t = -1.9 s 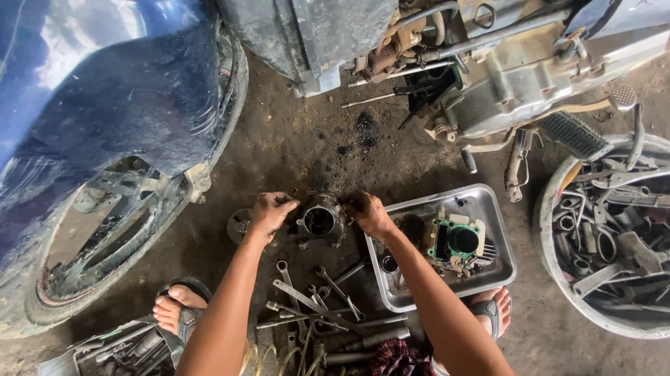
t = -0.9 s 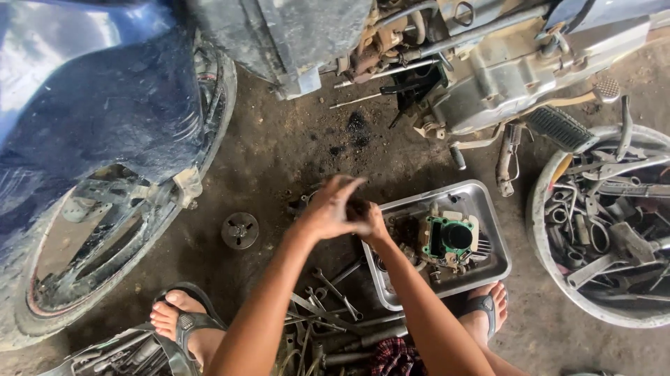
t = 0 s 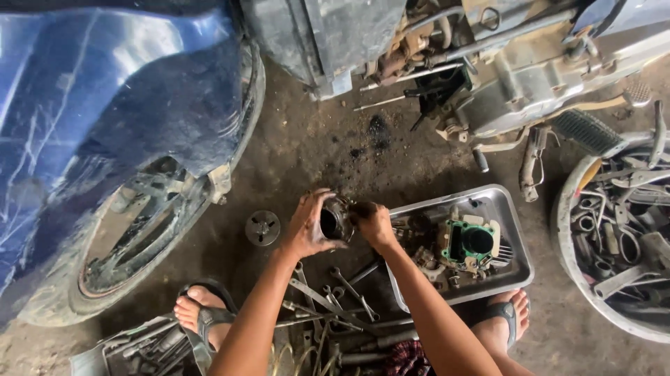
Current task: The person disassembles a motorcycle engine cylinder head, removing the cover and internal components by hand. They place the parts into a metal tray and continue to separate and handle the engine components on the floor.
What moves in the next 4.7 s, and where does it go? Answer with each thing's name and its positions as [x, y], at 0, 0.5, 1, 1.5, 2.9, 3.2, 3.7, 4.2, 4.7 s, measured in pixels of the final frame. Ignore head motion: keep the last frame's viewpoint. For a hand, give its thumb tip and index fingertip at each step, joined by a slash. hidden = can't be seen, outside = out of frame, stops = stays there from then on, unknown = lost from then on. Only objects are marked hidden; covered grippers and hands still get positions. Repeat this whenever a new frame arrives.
finned metal cylinder head: [335, 219] [332, 224] [331, 225] [327, 223] [324, 207] [307, 220] [345, 209] [410, 237] [433, 226]
left hand: [349, 245]/[335, 193] [333, 219]/[313, 206] [323, 228]/[309, 213] [318, 223]/[303, 210] [321, 216]/[307, 201] [297, 232]/[302, 231] [332, 214]/[351, 206] [399, 235]/[401, 232] [399, 239]/[393, 212]
right hand: [349, 213]/[349, 208] [355, 215]/[354, 210] [350, 215]/[349, 212] [340, 207]/[341, 210] [328, 208]/[338, 202] [302, 233]/[312, 210] [342, 231]/[334, 186] [431, 280]/[421, 225] [437, 251]/[450, 209]

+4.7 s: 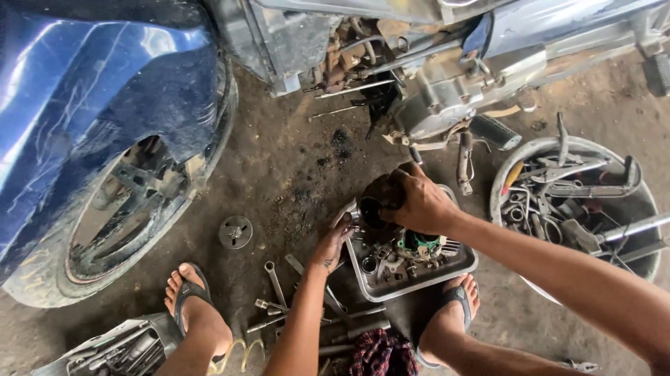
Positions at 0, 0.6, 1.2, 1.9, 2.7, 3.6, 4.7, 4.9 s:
finned metal cylinder head: [381, 203] [317, 216] [312, 215] [312, 215] [312, 215] [306, 207] [389, 205] [366, 197]
tubular steel socket wrench: hidden hidden hidden hidden [438, 200] [370, 234] hidden hidden
left hand: [356, 219]/[352, 200] [328, 222]/[301, 192] [387, 251]/[388, 233] [361, 260]/[376, 249] [340, 209]/[322, 177] [314, 219]/[294, 186] [350, 210]/[348, 202] [340, 203]/[341, 200]
right hand: [382, 219]/[392, 186] [470, 170]/[461, 156] [543, 213]/[537, 210] [527, 206]/[515, 192] [434, 186]/[440, 180] [360, 236]/[361, 233] [394, 213]/[400, 195] [378, 215]/[378, 182]

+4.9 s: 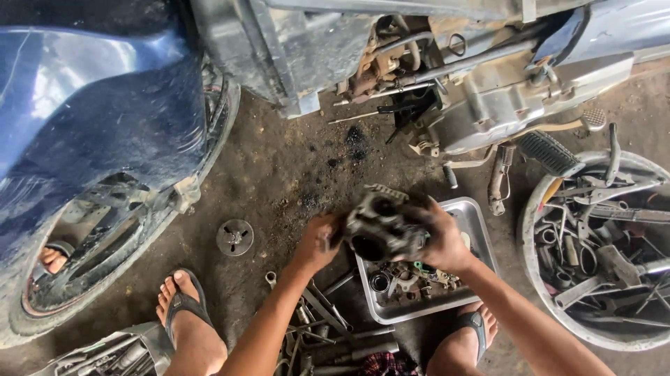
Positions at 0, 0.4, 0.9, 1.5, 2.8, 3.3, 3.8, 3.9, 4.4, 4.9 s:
finned metal cylinder head: [383, 226] [343, 220] [334, 217] [339, 213] [356, 201] [362, 178] [352, 194] [365, 197] [479, 241] [477, 290]
left hand: [352, 230]/[354, 225] [329, 219]/[331, 223] [338, 199]/[341, 200] [326, 214]/[330, 209] [346, 188]/[346, 188] [338, 164]/[345, 163] [349, 166]/[345, 161] [344, 176]/[341, 168] [343, 235]/[342, 229] [384, 254]/[386, 256]
right hand: [398, 252]/[400, 212] [357, 239]/[343, 212] [343, 248]/[339, 205] [346, 246]/[336, 199] [367, 231]/[358, 200] [370, 210]/[363, 169] [368, 229]/[359, 195] [378, 236]/[375, 199] [477, 273]/[507, 237] [486, 321]/[496, 285]

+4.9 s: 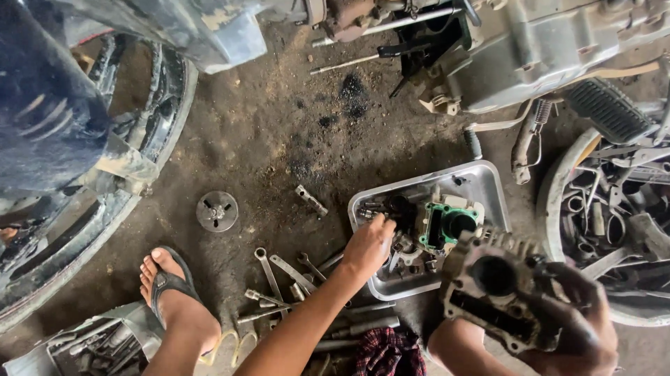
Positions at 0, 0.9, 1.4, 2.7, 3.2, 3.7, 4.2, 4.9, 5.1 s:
finned metal cylinder head: [502, 291] [540, 293] [529, 291] [488, 289] [475, 288] [480, 288] [474, 288] [446, 312] [436, 334]
tubular steel socket wrench: [311, 201] [311, 201] [311, 201] [296, 182] [337, 157] [335, 159] [378, 244] [399, 282] [409, 283]
left hand: [387, 231]/[390, 234] [391, 220]/[411, 179] [397, 221]/[407, 185] [302, 190]/[301, 178] [341, 154]/[337, 157] [338, 155]/[332, 149] [384, 239]/[389, 230] [405, 264]/[418, 255] [400, 305]/[426, 276]
right hand: [514, 336]/[532, 294] [485, 346]/[517, 311] [483, 345]/[499, 321] [489, 326]/[512, 300] [480, 328]/[501, 294] [480, 325]/[505, 296] [478, 326]/[501, 294] [477, 373]/[478, 330] [490, 374]/[469, 349]

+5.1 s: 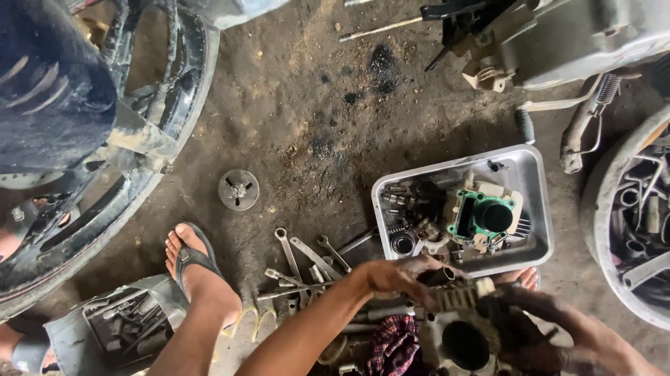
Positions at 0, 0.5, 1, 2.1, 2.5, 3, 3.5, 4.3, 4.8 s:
finned metal cylinder head: [466, 332] [471, 274] [487, 239] [515, 263] [500, 266] [431, 209] [342, 158] [336, 156] [345, 160]
tubular steel socket wrench: [438, 276] hidden hidden [433, 255] [426, 260] [372, 221] [323, 178] hidden hidden
left hand: [428, 299]/[456, 269] [428, 268]/[436, 238] [510, 300]/[447, 230] [440, 257]/[444, 234] [441, 271]/[446, 246] [394, 209]/[397, 200] [338, 165]/[339, 155] [328, 163]/[321, 161] [341, 166]/[350, 167]
right hand: outside/[504, 353] [526, 300]/[563, 229] [519, 288]/[534, 199] [570, 299]/[524, 245] [514, 321]/[517, 221] [430, 270]/[415, 167] [342, 204]/[337, 129] [339, 209]/[325, 132] [334, 164]/[374, 132]

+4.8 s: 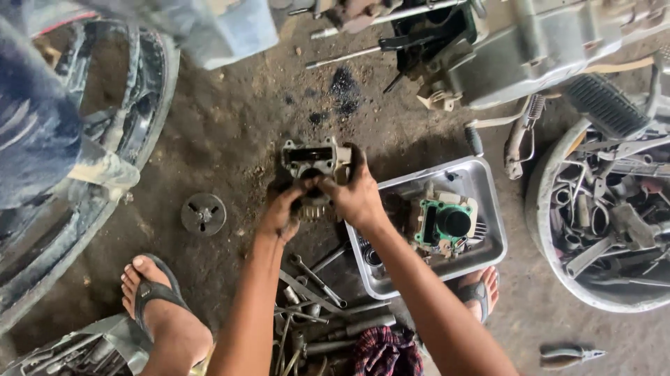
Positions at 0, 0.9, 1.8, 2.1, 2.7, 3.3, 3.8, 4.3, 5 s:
finned metal cylinder head: [316, 175] [320, 177] [364, 169] [359, 160] [345, 150] [353, 140] [384, 216] [448, 254] [387, 213]
tubular steel socket wrench: hidden hidden hidden hidden hidden [295, 171] hidden hidden [340, 226]
left hand: [312, 181]/[320, 182] [312, 173]/[319, 170] [375, 163]/[357, 164] [360, 155]/[346, 155] [339, 148]/[335, 148] [263, 140]/[311, 140] [365, 208]/[378, 201] [406, 219]/[421, 223] [315, 191]/[336, 199]
right hand: [307, 180]/[342, 148] [327, 172]/[358, 140] [370, 157]/[382, 140] [354, 148]/[360, 137] [341, 142]/[371, 126] [330, 156]/[350, 113] [395, 234]/[400, 152] [459, 267]/[482, 197] [372, 212]/[405, 156]

